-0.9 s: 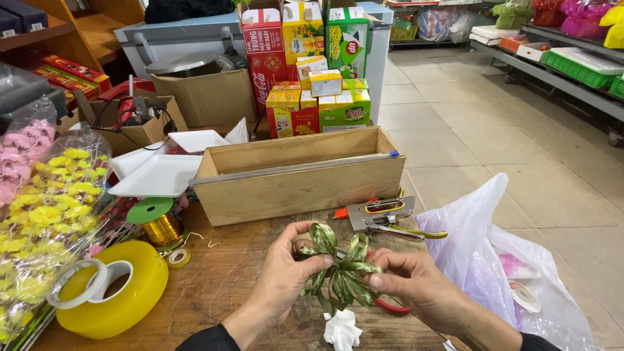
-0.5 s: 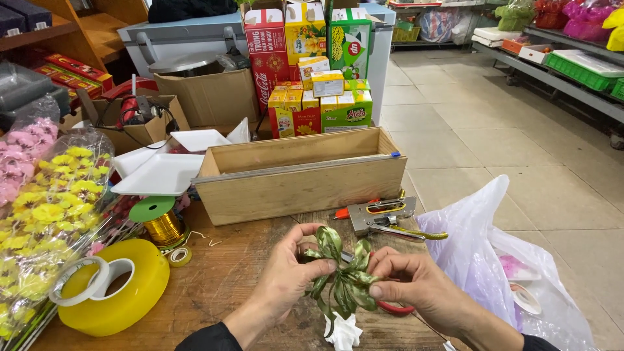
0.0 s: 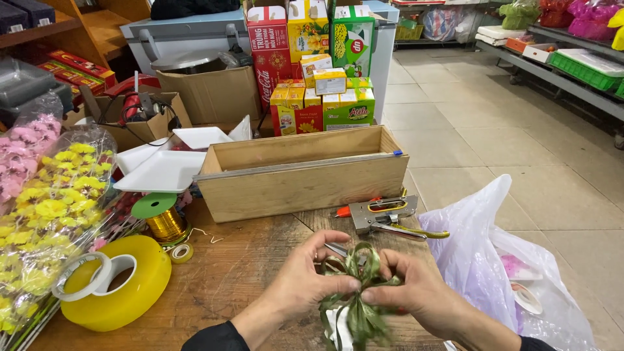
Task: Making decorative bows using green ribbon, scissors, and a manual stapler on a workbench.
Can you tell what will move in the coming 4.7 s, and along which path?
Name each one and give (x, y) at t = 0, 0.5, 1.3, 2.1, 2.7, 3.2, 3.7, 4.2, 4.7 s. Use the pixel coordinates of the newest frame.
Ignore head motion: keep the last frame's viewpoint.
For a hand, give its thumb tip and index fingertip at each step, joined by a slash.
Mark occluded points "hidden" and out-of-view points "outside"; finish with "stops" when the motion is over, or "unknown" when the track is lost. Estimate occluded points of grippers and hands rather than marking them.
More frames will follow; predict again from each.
green ribbon bow: (358, 292) (363, 286) (356, 281) (348, 280) (360, 266) (346, 262) (375, 255) (365, 263) (363, 262)
left hand: (354, 286)/(348, 242) (352, 265)/(346, 237) (345, 265)/(344, 261) (353, 265)/(346, 262) (332, 241)/(331, 232) (338, 248)/(330, 246) (337, 254)/(331, 237) (347, 259)/(346, 238) (340, 255)/(341, 251)
right hand: (365, 295)/(391, 276) (370, 263)/(375, 271) (382, 255)/(379, 255) (369, 268)/(368, 268) (398, 254)/(396, 255) (393, 254)/(376, 255) (381, 249)/(375, 241) (372, 261)/(365, 244) (378, 254)/(373, 257)

